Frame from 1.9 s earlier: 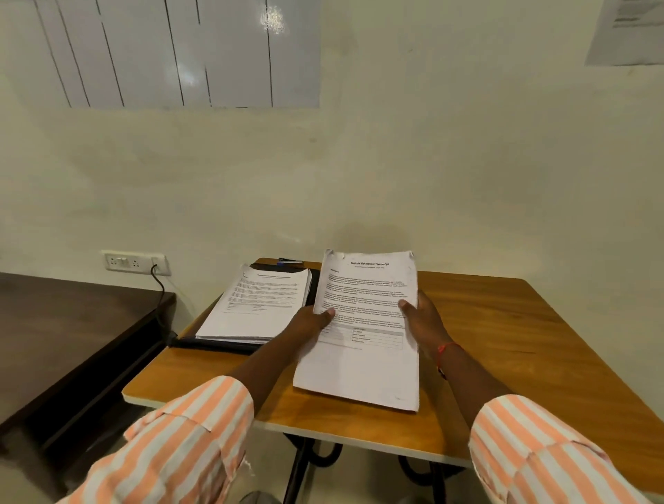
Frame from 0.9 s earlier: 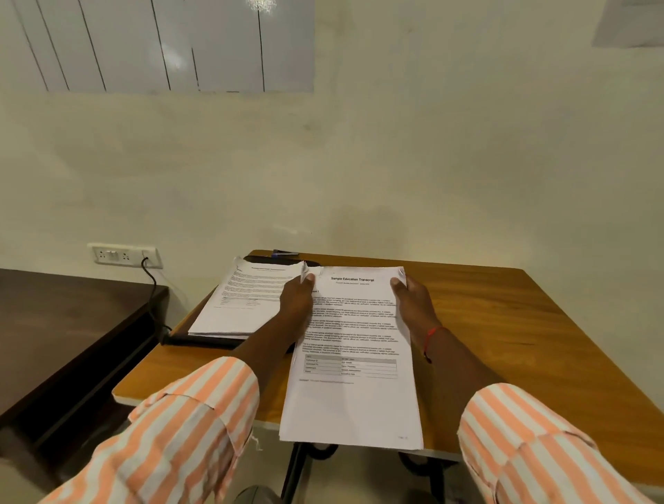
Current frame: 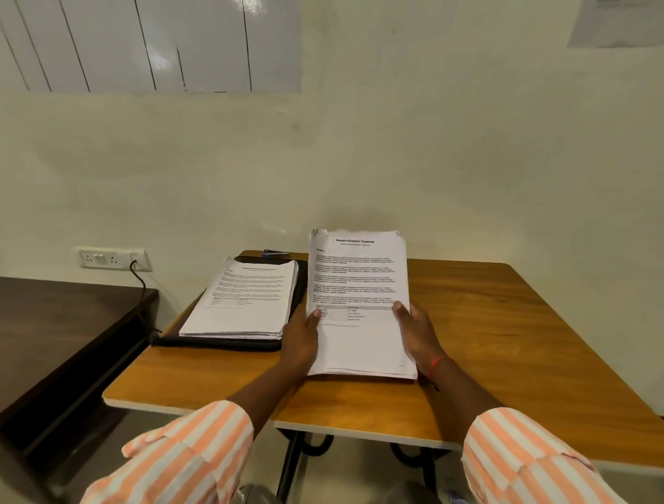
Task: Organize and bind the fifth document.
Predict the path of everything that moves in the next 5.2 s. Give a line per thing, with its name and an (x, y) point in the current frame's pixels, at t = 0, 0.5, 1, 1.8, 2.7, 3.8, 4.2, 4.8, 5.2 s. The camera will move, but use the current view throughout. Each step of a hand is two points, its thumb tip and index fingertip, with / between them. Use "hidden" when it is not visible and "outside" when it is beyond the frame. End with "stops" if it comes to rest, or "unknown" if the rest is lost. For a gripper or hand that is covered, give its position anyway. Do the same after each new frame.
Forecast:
printed transcript document: (359, 302) (340, 290) (355, 284) (361, 292) (314, 334) (312, 329) (314, 338) stops
small blue stapler: (275, 254) (275, 254) (275, 254) (275, 254) (275, 254) (284, 238) (287, 258) (282, 266) (286, 258)
left hand: (317, 309)/(316, 307) (306, 301)/(302, 300) (315, 278)/(312, 276) (318, 259)/(319, 263) (270, 273)/(275, 284) (277, 274)/(281, 287) (277, 271)/(280, 280) stops
right hand: (394, 302)/(386, 301) (393, 319)/(386, 327) (391, 274)/(388, 263) (390, 288)/(390, 280) (364, 282)/(360, 288) (293, 243)/(292, 239) (291, 267)/(290, 258) (283, 280)/(287, 269) (288, 271)/(286, 258)

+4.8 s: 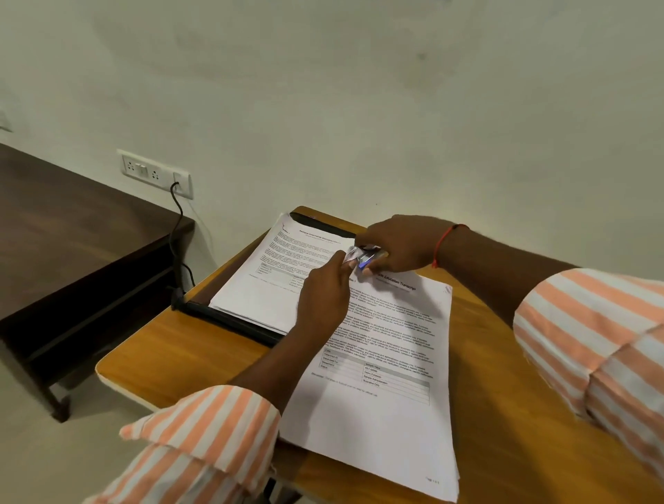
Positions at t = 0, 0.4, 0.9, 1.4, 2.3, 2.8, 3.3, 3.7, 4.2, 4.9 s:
printed transcript document: (382, 364) (384, 361) (383, 361) (383, 360) (383, 359) (383, 362) (383, 364) (383, 363) (383, 364) (368, 346)
small blue stapler: (368, 257) (374, 246) (370, 243) (379, 226) (378, 237) (363, 251) (365, 256) (365, 255) (364, 258) (374, 239)
left hand: (350, 259)/(348, 268) (349, 256)/(348, 269) (347, 255)/(348, 272) (347, 257)/(346, 272) (347, 256)/(346, 270) (348, 259)/(347, 269) (349, 260)/(349, 266) (348, 259)/(348, 261) (349, 261)/(350, 269) (336, 245)/(335, 261)
right hand: (358, 272)/(364, 256) (366, 261)/(364, 239) (356, 261)/(384, 260) (361, 252)/(366, 255) (362, 252)/(376, 235) (354, 266)/(359, 238) (354, 276)/(360, 252) (354, 279)/(352, 249) (355, 280)/(357, 254) (377, 246)/(381, 242)

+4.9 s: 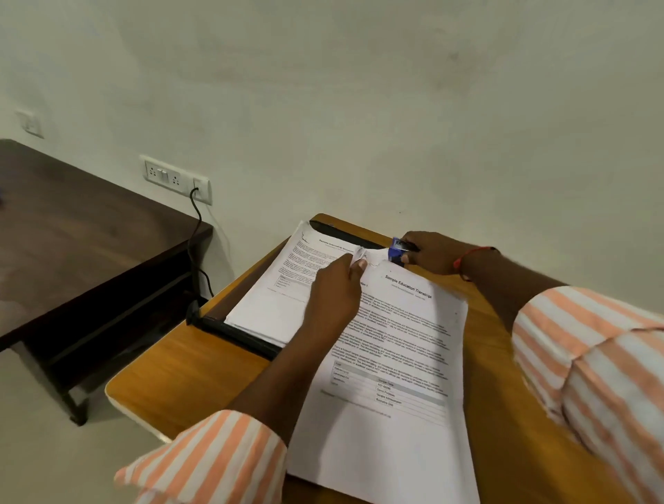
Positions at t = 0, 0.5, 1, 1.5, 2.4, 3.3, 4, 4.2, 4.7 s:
printed transcript document: (394, 369) (345, 315) (345, 319) (346, 314) (343, 305) (541, 333) (536, 341) (547, 339) outside
stack of printed documents: (287, 284) (287, 284) (287, 284) (287, 284) (340, 314) (571, 350) (555, 353) (566, 349) outside
small blue stapler: (400, 250) (368, 228) (347, 224) (354, 227) stops
left hand: (361, 257)/(359, 274) (317, 231)/(313, 242) (317, 241)/(304, 246) (317, 272)/(294, 261) (308, 291)/(301, 282) (477, 287)/(457, 262) (464, 317)/(449, 308) (477, 316)/(462, 304) (625, 423)/(596, 392)
right hand: (403, 258)/(407, 253) (376, 234)/(373, 229) (361, 230)/(359, 227) (399, 246)/(410, 266) (383, 295)/(391, 286) (595, 334)/(622, 307) (567, 370)/(570, 344) (585, 367)/(595, 346) outside

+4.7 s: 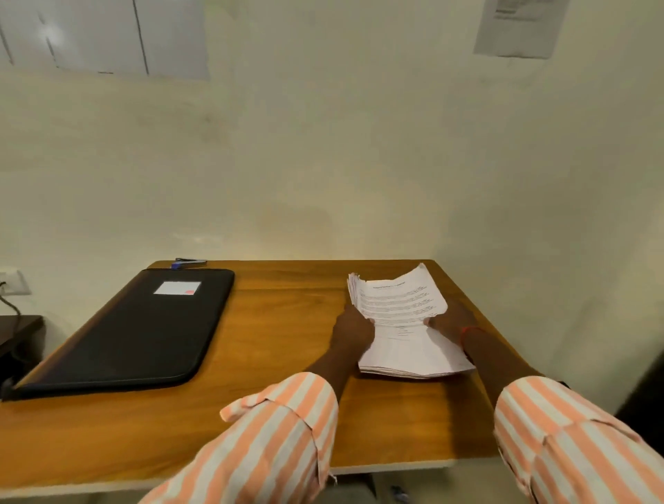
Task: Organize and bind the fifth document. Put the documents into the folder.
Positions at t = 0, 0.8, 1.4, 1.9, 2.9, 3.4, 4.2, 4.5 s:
printed transcript document: (405, 320) (412, 319) (422, 315) stops
stack of printed documents: (405, 323) (412, 321) (420, 318) stops
black zip folder: (140, 327) (140, 327) (140, 327) (160, 326) (202, 349) (193, 343) (191, 326) (194, 327)
left hand: (369, 317)/(358, 308) (381, 313)/(361, 298) (220, 333)/(190, 324) (193, 357)/(173, 338) (210, 366)/(190, 338) (267, 372)/(271, 342) (276, 358)/(270, 331) (276, 363)/(274, 332)
right hand: (422, 320)/(429, 304) (433, 319)/(455, 312) (258, 331)/(269, 315) (202, 327)/(216, 311) (256, 325)/(296, 313) (277, 334)/(298, 343) (294, 291)/(294, 290) (297, 294)/(294, 294)

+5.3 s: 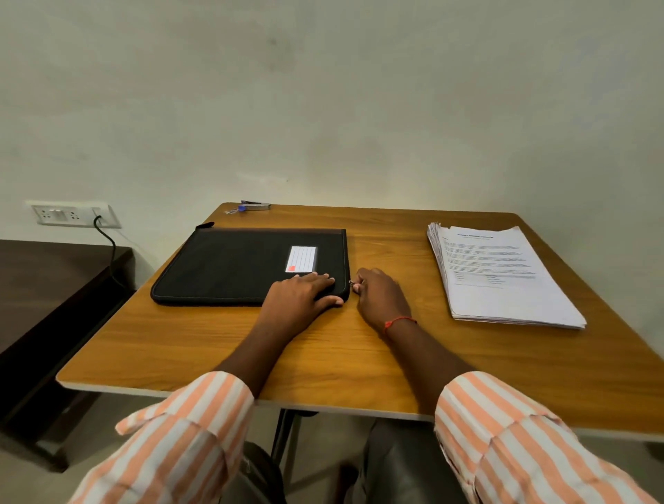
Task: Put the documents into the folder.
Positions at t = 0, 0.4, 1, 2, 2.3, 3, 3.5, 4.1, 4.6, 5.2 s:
black zip folder: (257, 265) (280, 269) (286, 268) (289, 267) (290, 266) (305, 266) (312, 263) (318, 261) (320, 265) (329, 258)
left hand: (342, 297)/(332, 275) (320, 301)/(313, 277) (290, 300)/(280, 276) (297, 298)/(288, 273) (297, 296)/(287, 273) (296, 303)/(284, 282) (281, 313)/(274, 289) (295, 315)/(284, 276) (270, 297)/(255, 267) (334, 304)/(292, 308)
right hand: (361, 283)/(356, 289) (386, 283)/(384, 280) (380, 293)/(382, 289) (371, 300)/(366, 298) (380, 296)/(380, 291) (354, 294)/(346, 297) (359, 289)/(356, 287) (346, 301)/(334, 302) (335, 306)/(326, 309) (343, 313)/(340, 311)

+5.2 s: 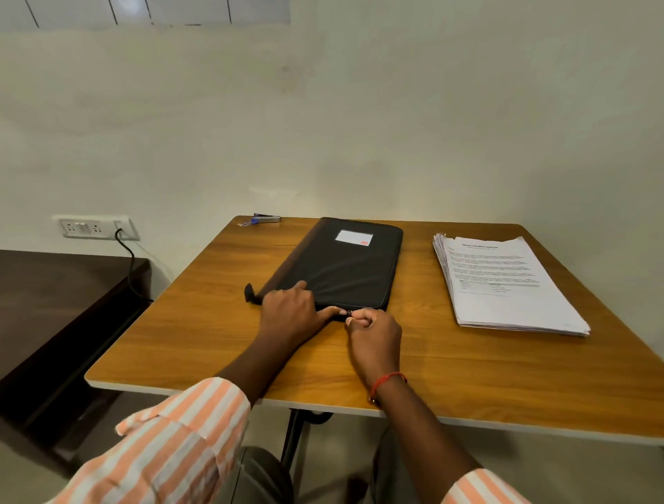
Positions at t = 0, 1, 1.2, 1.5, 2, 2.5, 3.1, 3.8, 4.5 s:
black zip folder: (337, 265) (364, 270) (368, 272) (369, 272) (367, 273) (367, 261) (317, 261) (303, 275) (315, 296)
left hand: (343, 309)/(303, 312) (309, 317)/(300, 304) (310, 323)/(305, 305) (305, 321)/(304, 300) (333, 327)/(311, 283) (334, 305)/(312, 288) (273, 281)/(267, 280) (263, 302)/(210, 296) (301, 297)/(273, 283)
right hand: (351, 317)/(348, 315) (335, 320)/(328, 321) (321, 323)/(315, 327) (315, 324)/(311, 326) (397, 309)/(432, 304) (391, 272)/(412, 258) (356, 305)/(359, 299) (352, 322)/(362, 330) (370, 309)/(384, 325)

